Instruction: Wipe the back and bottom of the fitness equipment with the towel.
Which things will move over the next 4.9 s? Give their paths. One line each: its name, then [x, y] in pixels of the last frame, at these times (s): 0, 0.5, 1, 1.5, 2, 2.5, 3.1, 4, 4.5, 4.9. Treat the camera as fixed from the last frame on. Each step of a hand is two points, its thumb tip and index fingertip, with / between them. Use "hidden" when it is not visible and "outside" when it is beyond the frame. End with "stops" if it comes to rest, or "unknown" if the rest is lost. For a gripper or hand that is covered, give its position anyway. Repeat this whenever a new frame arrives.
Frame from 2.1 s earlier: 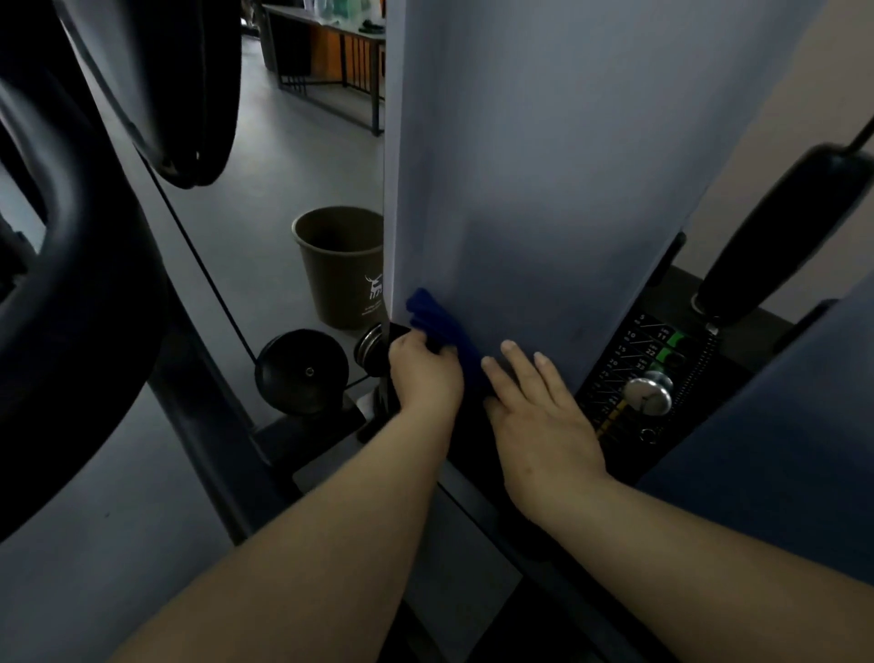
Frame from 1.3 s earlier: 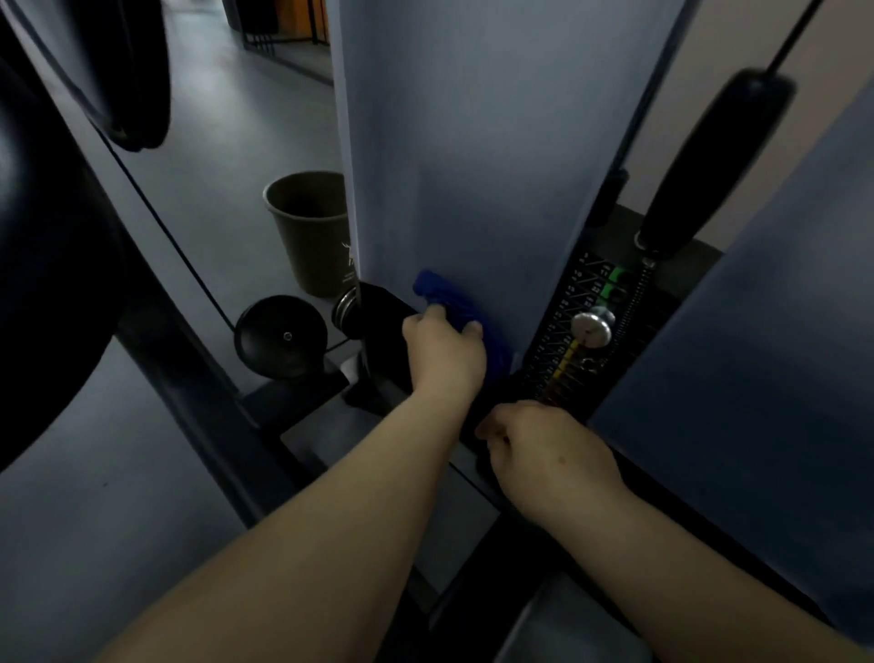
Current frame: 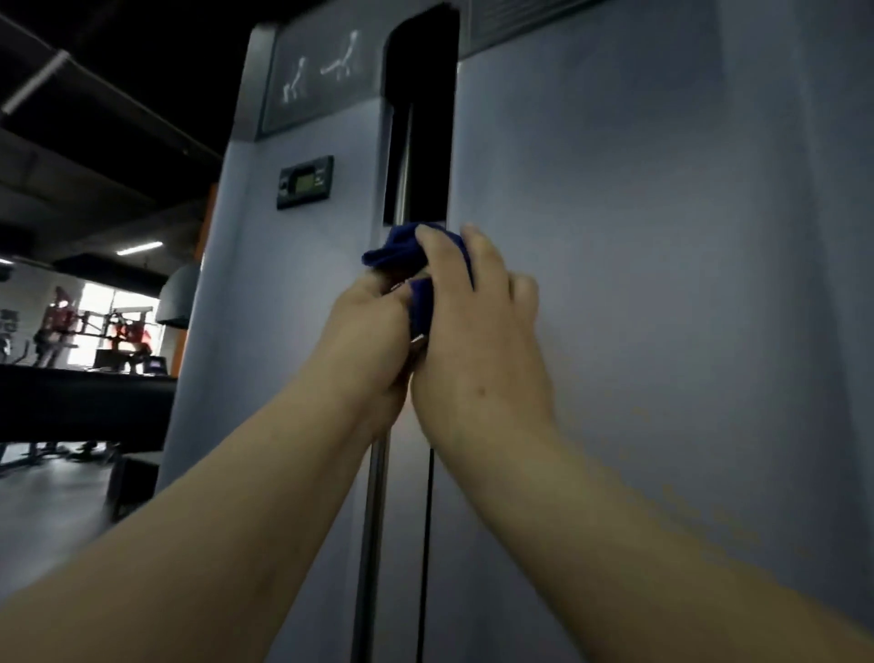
blue towel: [414, 262] [484, 296] [464, 407] [571, 337] [468, 470] [508, 563] [654, 567] outside outside outside
left hand: [443, 278]/[456, 259] [447, 344]/[483, 368] [438, 433]/[468, 421] [455, 459]/[467, 461] [402, 482]/[450, 498] [438, 562]/[463, 549] outside/[502, 553] outside unknown
right hand: [428, 324]/[418, 209] [499, 351]/[485, 284] [539, 450]/[489, 394] [640, 408]/[586, 348] [536, 537]/[477, 463] [600, 626]/[522, 546] outside/[660, 559] outside unknown

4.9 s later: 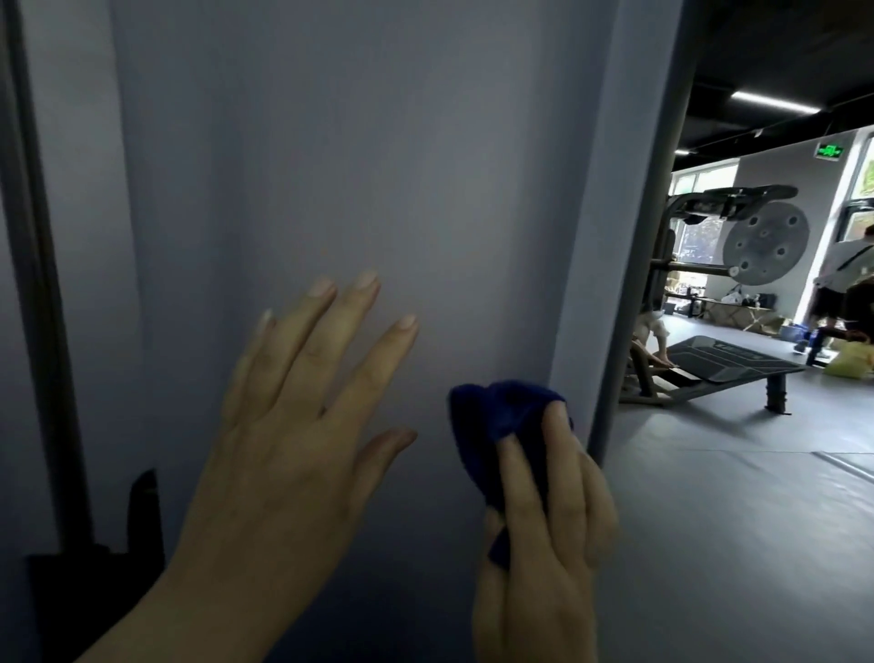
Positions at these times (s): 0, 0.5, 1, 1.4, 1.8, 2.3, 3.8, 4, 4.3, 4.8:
blue towel: [471, 243] [415, 249] [310, 231] [242, 342] [311, 406] [398, 518] [484, 532] [387, 635] [301, 607] outside

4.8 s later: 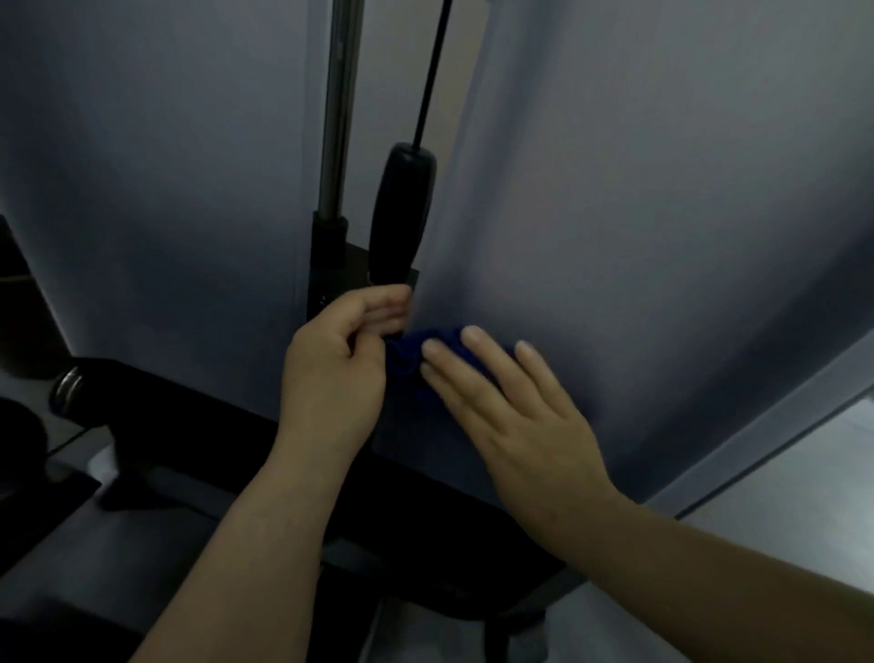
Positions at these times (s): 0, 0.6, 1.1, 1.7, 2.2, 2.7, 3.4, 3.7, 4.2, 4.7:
blue towel: [434, 353] [429, 368] [465, 428] [504, 494] [620, 495] [714, 487] [625, 547] [574, 544] [478, 502] [401, 468]
left hand: [365, 341]/[406, 290] [355, 354]/[411, 296] [351, 423]/[383, 362] [431, 470]/[388, 410] [548, 500]/[581, 446] [594, 518]/[646, 464] [545, 505]/[604, 467] [445, 495]/[446, 436] [370, 474]/[397, 422] [345, 507]/[367, 451]
right hand: [490, 391]/[442, 341] [445, 414]/[411, 364] [427, 479]/[400, 438] [545, 523]/[506, 483] [642, 519]/[645, 491] [706, 509]/[734, 474] [648, 557]/[641, 535] [615, 551]/[583, 528] [459, 515]/[442, 495] [415, 506]/[395, 470]

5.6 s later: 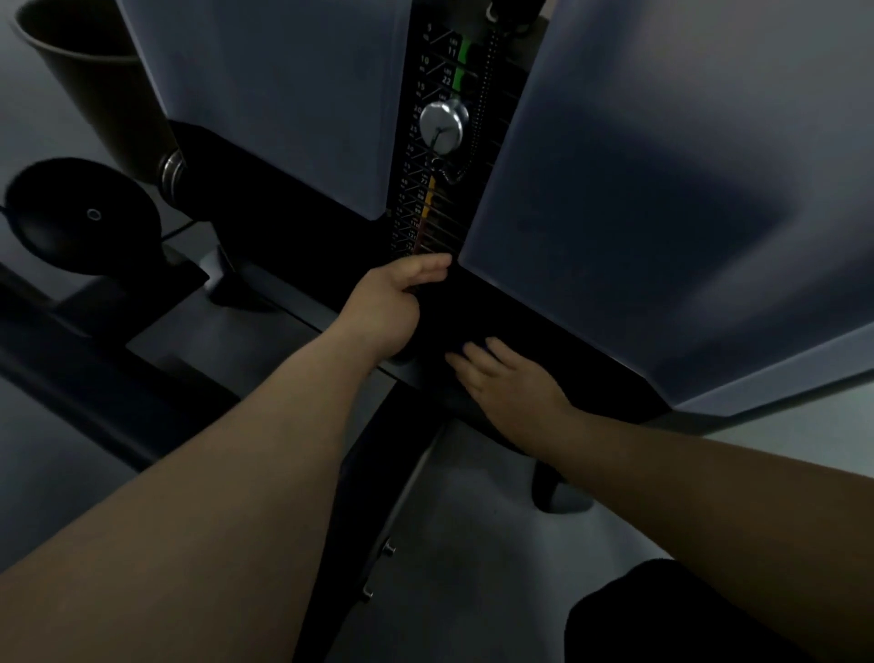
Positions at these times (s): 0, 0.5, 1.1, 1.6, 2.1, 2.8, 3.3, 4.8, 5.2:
blue towel: hidden hidden [581, 390] [639, 460] [456, 418] [427, 381] [400, 348] [284, 291] [252, 270]
left hand: [409, 307]/[448, 264] [404, 331]/[447, 270] [474, 337]/[444, 279] [494, 349]/[456, 302] [384, 374]/[386, 360] [415, 419]/[413, 406] [397, 395]/[404, 339] [297, 313]/[275, 276] [276, 298]/[255, 266]
right hand: [477, 391]/[449, 352] [458, 404]/[434, 370] [590, 405]/[564, 382] [556, 460]/[533, 420] [472, 420]/[450, 393] [441, 492]/[442, 430] [419, 383]/[412, 342] [364, 317]/[382, 289] [358, 286]/[385, 229]

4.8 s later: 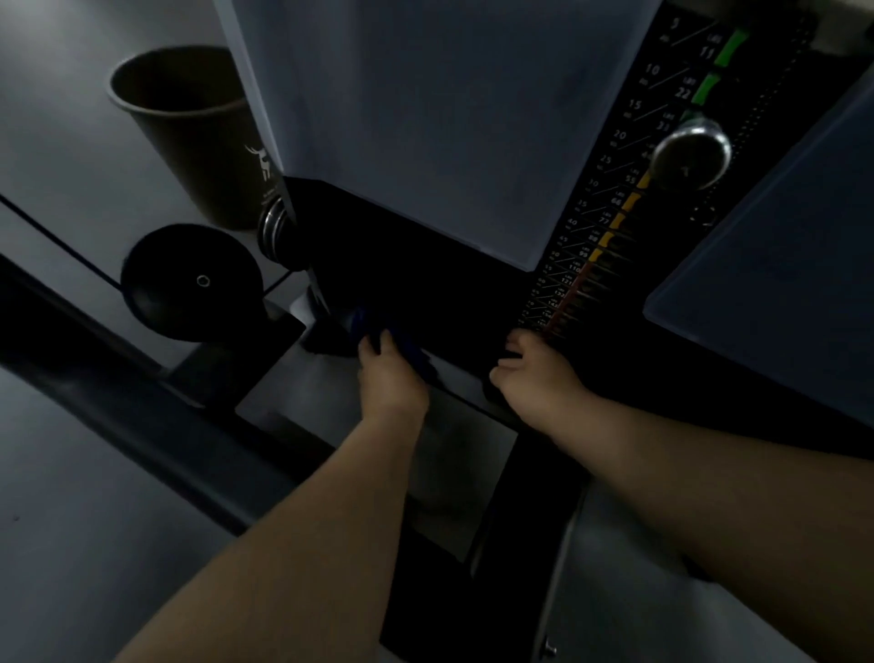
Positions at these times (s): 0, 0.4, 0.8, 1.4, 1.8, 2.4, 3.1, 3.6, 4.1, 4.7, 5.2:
blue towel: [389, 342] [355, 321] [434, 300] [504, 311] [472, 293] [343, 204] [295, 215] [279, 206] [335, 241] [364, 289] [430, 291]
left hand: [406, 365]/[378, 325] [382, 350]/[356, 315] [461, 353]/[424, 288] [516, 352]/[495, 282] [483, 329]/[444, 257] [362, 245]/[319, 188] [320, 253]/[286, 216] [314, 262]/[273, 199] [364, 285]/[310, 228] [387, 322]/[353, 280] [447, 336]/[413, 273]
right hand: [494, 372]/[504, 335] [502, 346]/[528, 275] [546, 344]/[543, 275] [551, 319]/[547, 239] [534, 323]/[548, 237] [507, 331]/[492, 240] [459, 308]/[424, 252] [458, 327]/[425, 279] [513, 337]/[526, 283] [517, 340]/[533, 266] [523, 345]/[535, 266]

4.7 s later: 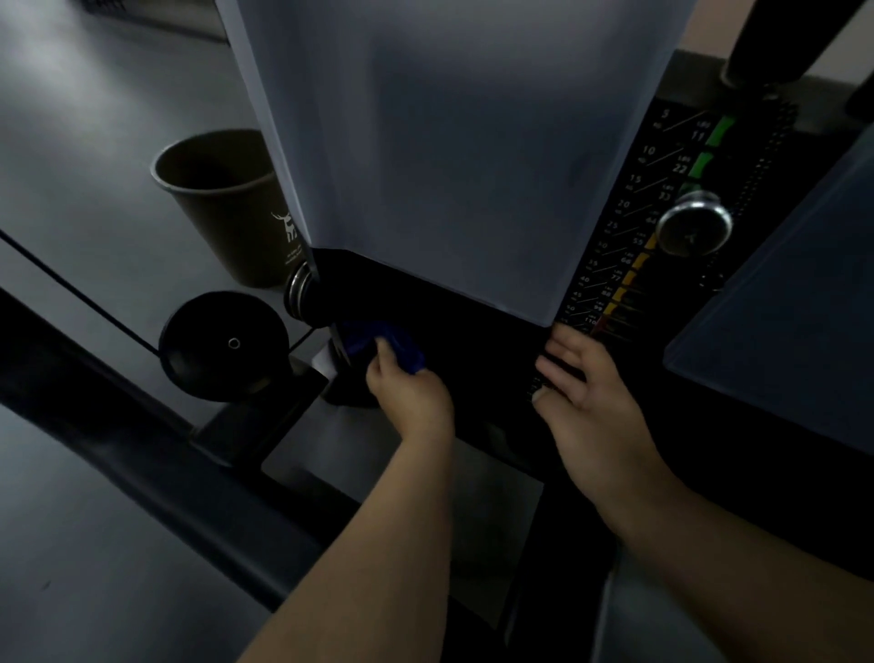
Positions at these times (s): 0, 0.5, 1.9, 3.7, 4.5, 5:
blue towel: [385, 344] [450, 346] [433, 383] [595, 451] [674, 423] [765, 464]
left hand: [408, 375]/[374, 336] [468, 389]/[433, 329] [424, 404]/[427, 388] [600, 460]/[585, 440] [704, 433]/[636, 394] [797, 490]/[761, 444]
right hand: [539, 393]/[549, 320] [545, 398]/[550, 319] [535, 415]/[536, 350] [666, 506]/[648, 474] [722, 529]/[697, 520] outside/[856, 594]

